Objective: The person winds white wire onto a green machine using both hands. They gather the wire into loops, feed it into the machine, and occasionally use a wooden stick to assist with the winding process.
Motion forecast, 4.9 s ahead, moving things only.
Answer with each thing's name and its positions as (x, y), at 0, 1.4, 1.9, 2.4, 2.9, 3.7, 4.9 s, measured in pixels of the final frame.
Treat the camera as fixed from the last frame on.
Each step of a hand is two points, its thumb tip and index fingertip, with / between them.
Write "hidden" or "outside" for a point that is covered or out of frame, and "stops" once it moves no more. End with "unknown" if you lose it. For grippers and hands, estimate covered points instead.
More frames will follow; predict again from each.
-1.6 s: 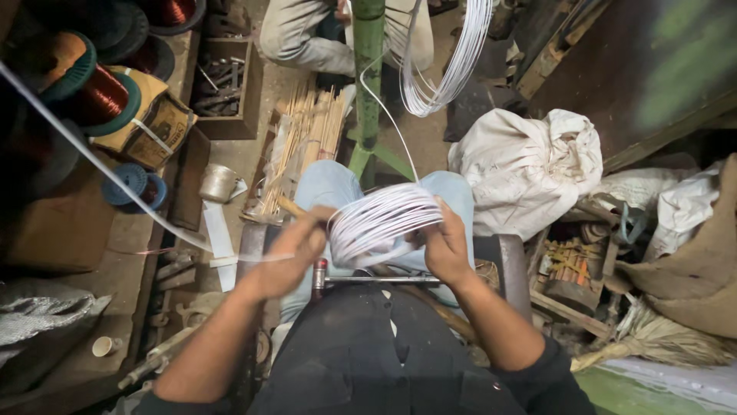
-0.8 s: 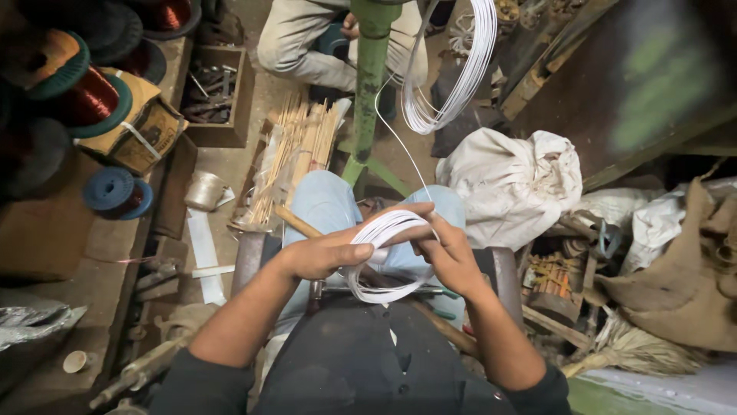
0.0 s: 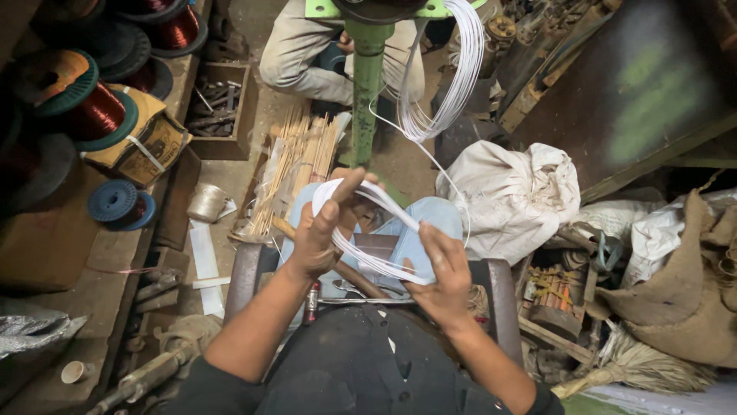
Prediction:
coil of white wire: (371, 231) (378, 231) (375, 226) (384, 201) (386, 213) stops
left hand: (329, 204)/(361, 169) (358, 205)/(380, 188) (352, 199)/(375, 186) (357, 162)/(385, 152) (372, 185)/(391, 174) (371, 189)/(389, 177) (364, 184)/(390, 177)
right hand: (402, 262)/(427, 223) (394, 246)/(405, 213) (391, 248)/(401, 212) (401, 183)/(397, 184) (407, 193)/(403, 208) (400, 196)/(396, 209) (402, 196)/(398, 208)

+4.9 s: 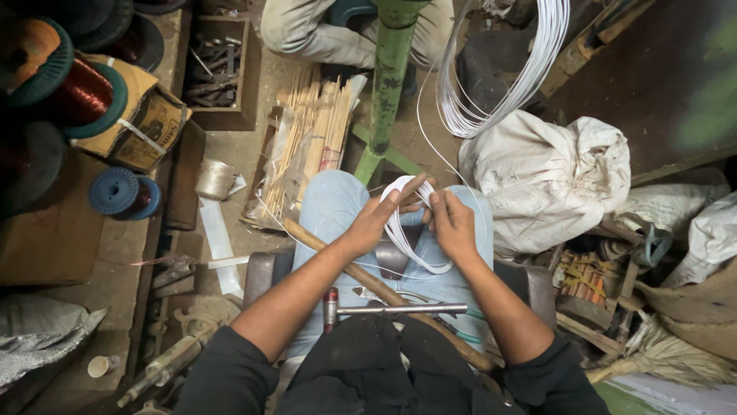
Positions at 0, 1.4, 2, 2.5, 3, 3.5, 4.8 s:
coil of white wire: (412, 221) (411, 224) (411, 224) (411, 224) (412, 224) (412, 224) (397, 209)
left hand: (394, 193)/(422, 176) (392, 192)/(420, 182) (392, 191)/(420, 182) (394, 190)/(420, 178) (394, 190)/(422, 178) (393, 189)/(421, 178) (370, 175)/(395, 158)

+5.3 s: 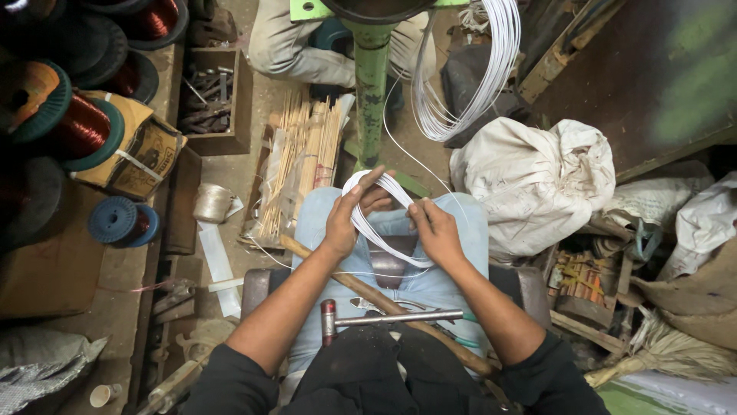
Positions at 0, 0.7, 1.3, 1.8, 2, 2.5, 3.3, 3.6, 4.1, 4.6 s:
coil of white wire: (386, 217) (385, 218) (385, 218) (385, 218) (385, 215) (379, 213) (385, 209) (403, 219) (397, 221) (396, 221)
left hand: (355, 186)/(381, 169) (355, 186)/(381, 171) (356, 186)/(382, 171) (358, 191)/(383, 172) (349, 188)/(381, 167) (343, 184)/(373, 166) (350, 180)/(381, 161) (381, 207)/(413, 187) (383, 204)/(407, 185) (378, 201)/(402, 179)
right hand: (412, 206)/(410, 214) (413, 208)/(411, 215) (412, 208)/(410, 216) (416, 210)/(414, 220) (417, 212)/(413, 218) (417, 212)/(413, 220) (422, 207)/(416, 214) (430, 204)/(425, 210) (424, 206)/(418, 212) (422, 205)/(417, 210)

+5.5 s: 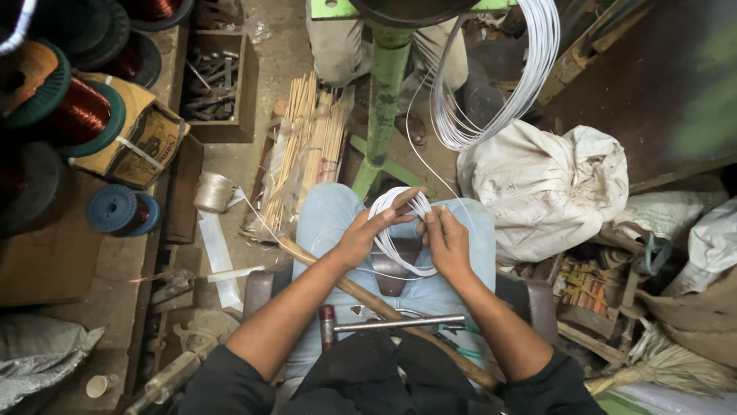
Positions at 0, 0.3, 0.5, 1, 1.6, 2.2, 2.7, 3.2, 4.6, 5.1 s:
coil of white wire: (404, 229) (405, 228) (404, 229) (405, 229) (402, 232) (403, 232) (404, 233) (400, 219) (444, 195) (449, 120)
left hand: (389, 210)/(415, 189) (390, 210)/(416, 188) (390, 211)/(417, 189) (389, 211)/(417, 190) (387, 212)/(416, 192) (388, 213)/(415, 192) (387, 212)/(413, 190) (377, 194)/(412, 172) (420, 137)/(469, 95) (418, 19)/(468, 37)
right hand: (430, 214)/(423, 220) (429, 213)/(423, 218) (429, 213)/(423, 217) (428, 214)/(423, 219) (427, 216)/(421, 221) (426, 216)/(421, 219) (426, 215)/(426, 212) (391, 277)/(442, 205) (488, 200)/(484, 154) (512, 100)/(501, 37)

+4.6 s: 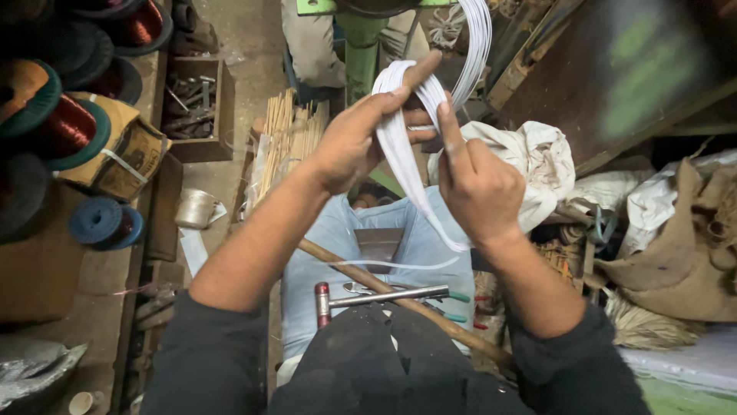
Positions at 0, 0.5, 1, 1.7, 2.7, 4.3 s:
coil of white wire: (417, 144) (415, 82) (406, 68) (395, 65) (415, 58) (390, 47)
left hand: (395, 90)/(429, 65) (386, 1)/(423, 20) (362, 74)/(385, 1) (368, 24)/outside (385, 21)/outside (361, 15)/outside
right hand: (452, 150)/(444, 105) (460, 65)/(445, 13) (439, 54)/outside (424, 15)/outside outside outside

